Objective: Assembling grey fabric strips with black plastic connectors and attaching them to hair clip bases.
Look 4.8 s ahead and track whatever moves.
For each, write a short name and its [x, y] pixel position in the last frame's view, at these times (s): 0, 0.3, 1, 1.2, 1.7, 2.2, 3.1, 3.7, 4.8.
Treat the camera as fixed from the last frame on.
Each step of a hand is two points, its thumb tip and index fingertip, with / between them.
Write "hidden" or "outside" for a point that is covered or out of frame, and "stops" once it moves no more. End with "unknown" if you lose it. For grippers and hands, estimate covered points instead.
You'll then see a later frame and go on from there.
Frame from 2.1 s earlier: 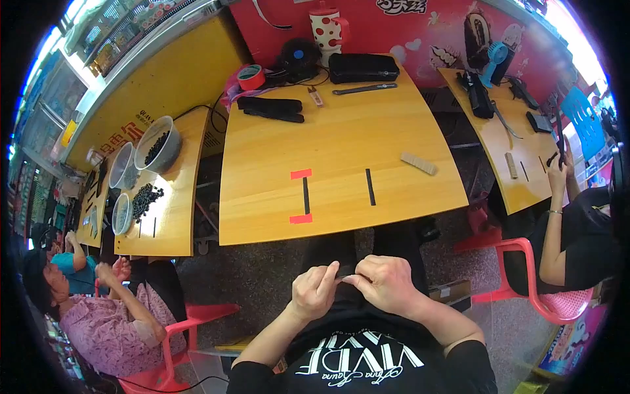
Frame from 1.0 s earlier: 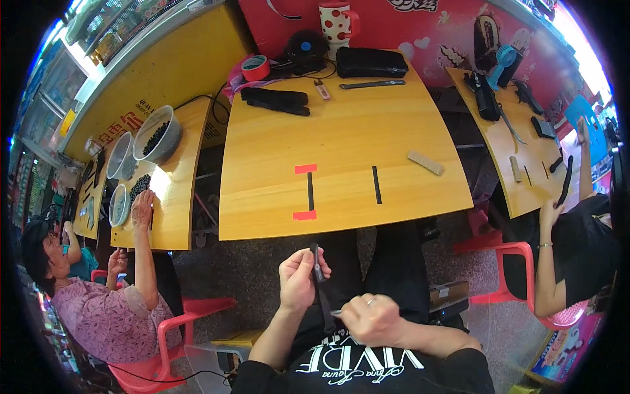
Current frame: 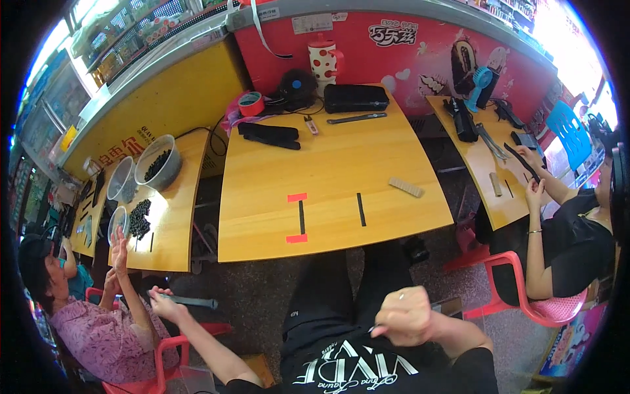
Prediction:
bundle of grey straps: [185, 300] [298, 292] [306, 154] [320, 152] [336, 120] [344, 128] [340, 128] [338, 121] [307, 140]
grey strap with logo: hidden [341, 276] [367, 140] [372, 132] [361, 127] [362, 130] [376, 122] [368, 128] [432, 127]
small metal pick: [373, 329] [362, 259] [402, 129] [401, 120] [396, 120] [389, 113] [387, 123] hidden hidden
left hand: [151, 287]/[157, 286] [327, 304]/[329, 288] [333, 139]/[332, 139] [338, 135]/[336, 135] [332, 131]/[329, 131] [337, 137]/[342, 132] [362, 127]/[363, 121] [353, 122]/[363, 112] [334, 145]/[336, 145]
right hand: [368, 331]/[389, 325] [362, 267]/[378, 267] [400, 131]/[404, 142] [399, 123]/[403, 131] [398, 125]/[401, 126] [386, 115]/[392, 121] [391, 128]/[391, 127] [344, 159]/[350, 150] [466, 116]/[465, 122]

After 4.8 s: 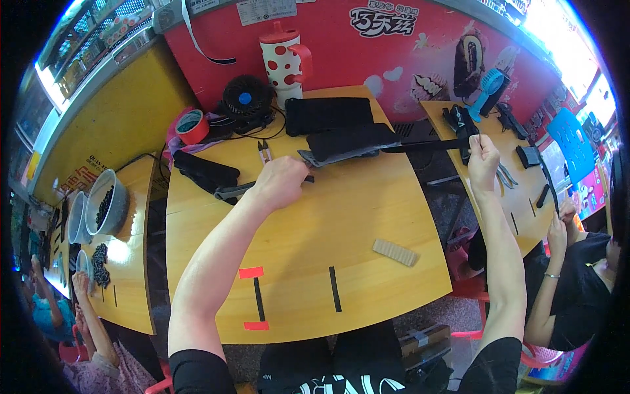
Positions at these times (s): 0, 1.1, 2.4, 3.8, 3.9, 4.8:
bundle of grey straps: [251, 187] [243, 191] [236, 202] [235, 233] stops
grey strap with logo: [425, 146] [365, 213] stops
black sheet of straps: [328, 113] [328, 113] [405, 119] [236, 110] [185, 100] [301, 309]
grey sheet of straps: [349, 141] [343, 147] hidden [521, 256] [418, 318] [317, 363]
left hand: [292, 181]/[295, 179] [286, 194]/[303, 185] [277, 209]/[291, 203] [155, 148]/[153, 124] [102, 170]/[100, 143] [224, 320]/[220, 299]
right hand: [472, 136]/[471, 142] [377, 156]/[379, 145] [427, 132]/[429, 126] [527, 271]/[530, 265] [453, 318]/[455, 316] [370, 346]/[376, 327]

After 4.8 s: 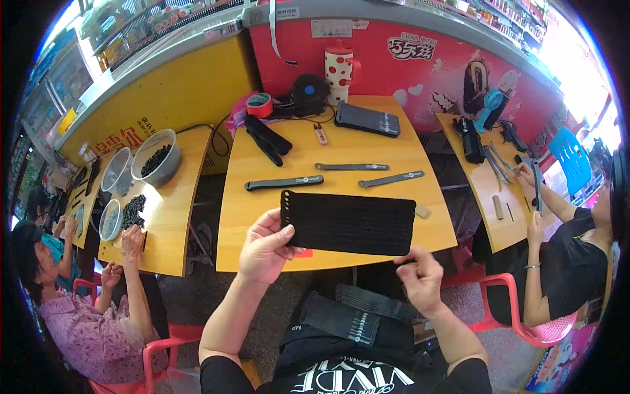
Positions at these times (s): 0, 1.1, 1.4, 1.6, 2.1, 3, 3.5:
black sheet of straps: [348, 224] [367, 119] [366, 121] [365, 121] [365, 112] [373, 109] [373, 109]
left hand: [288, 225]/[288, 209] [342, 109]/[334, 110] [339, 112]/[332, 112] [336, 110]/[327, 111] [344, 109]/[338, 117] [320, 239]/[325, 223] [304, 305]/[296, 298]
right hand: [397, 267]/[401, 250] [394, 121]/[394, 119] [392, 128]/[397, 128] [393, 126]/[401, 129] [394, 111]/[398, 116] [449, 209]/[443, 203] [413, 309]/[419, 301]

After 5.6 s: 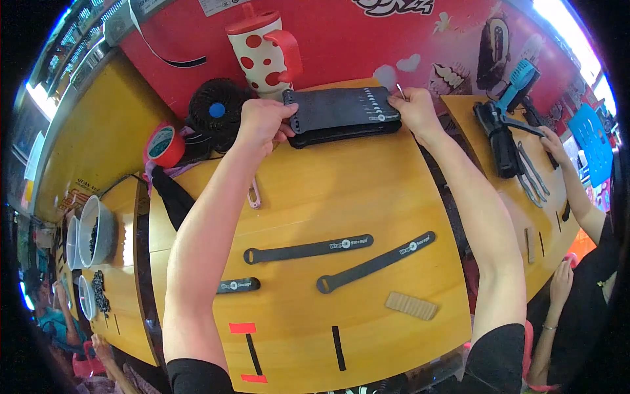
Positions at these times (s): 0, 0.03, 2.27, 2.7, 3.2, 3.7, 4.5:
grey sheet of straps: [342, 108] [342, 109] [342, 134] [342, 134] hidden hidden hidden
grey sheet of straps: hidden hidden outside [394, 320] [345, 107] [344, 111] [340, 113]
left hand: [296, 106]/[292, 113] [295, 105]/[291, 112] outside [302, 318]/[309, 311] [294, 104]/[294, 105] [295, 109]/[290, 112] [166, 163]/[171, 173]
right hand: [388, 97]/[390, 102] [388, 97]/[389, 102] outside/[426, 391] [467, 312]/[468, 295] [399, 105]/[398, 107] [392, 106]/[394, 105] [457, 204]/[458, 200]

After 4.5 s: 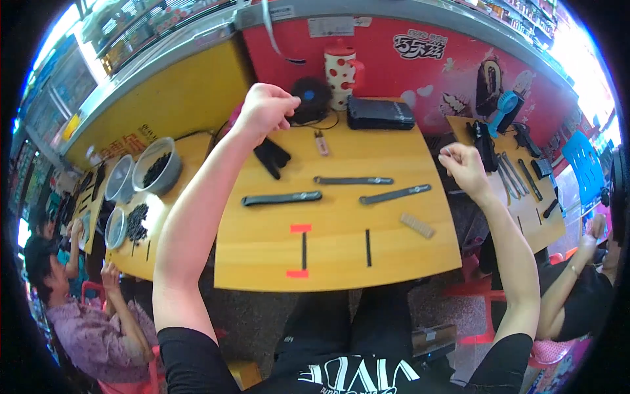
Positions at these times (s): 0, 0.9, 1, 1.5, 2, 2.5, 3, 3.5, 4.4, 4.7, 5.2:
bundle of grey straps: [282, 198] [259, 197] [255, 205] [248, 217] [248, 217] [248, 217] [249, 215] [319, 348] [336, 346] stops
grey strap with logo: [396, 194] [396, 194] [396, 194] [396, 194] [392, 190] [394, 170] stops
grey strap with logo: [353, 180] [353, 180] [353, 180] [364, 181] [384, 160] [384, 156] stops
small metal pick: hidden hidden hidden hidden hidden hidden [377, 318] [343, 329] [352, 327] stops
left hand: [301, 102]/[296, 110] [281, 194]/[277, 183] [276, 201]/[272, 191] [341, 189]/[348, 182] [369, 165]/[370, 163] [363, 160]/[363, 155] [263, 215]/[259, 205] [319, 318]/[344, 316] [336, 324]/[354, 326] [338, 326]/[356, 321] [338, 323]/[356, 321]
right hand: [443, 158]/[444, 159] [383, 327]/[382, 321] [383, 323]/[382, 317] [421, 226]/[417, 217] [407, 198]/[402, 188] [416, 180]/[415, 167] [386, 329]/[382, 318] [352, 338]/[348, 330] [367, 339]/[361, 327] stops

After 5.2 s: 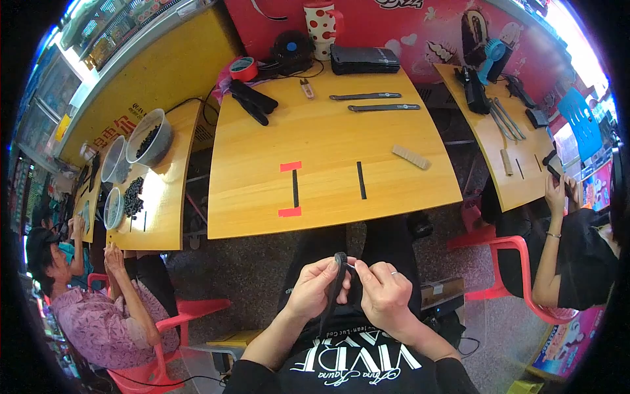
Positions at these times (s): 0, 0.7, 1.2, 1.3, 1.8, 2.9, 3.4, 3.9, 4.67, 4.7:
bundle of grey straps: [335, 284] [331, 283] [339, 267] [345, 268] [348, 275] [340, 268] [342, 268] [343, 266] [344, 271] [345, 271]
left hand: [334, 262]/[354, 260] [334, 266]/[346, 269] [344, 272]/[346, 280] [348, 275]/[349, 281] [344, 284]/[346, 275] [338, 269]/[346, 271] [340, 269]/[348, 270] [340, 268]/[349, 270] [345, 276]/[349, 273] [346, 277]/[349, 272]
right hand: [367, 282]/[360, 264] [365, 286]/[360, 266] [360, 282]/[358, 265] [360, 281]/[357, 265] [350, 284]/[358, 287] [357, 271]/[365, 277] [363, 270]/[370, 276] [360, 272]/[367, 279] [354, 276]/[363, 280] [355, 276]/[363, 280]

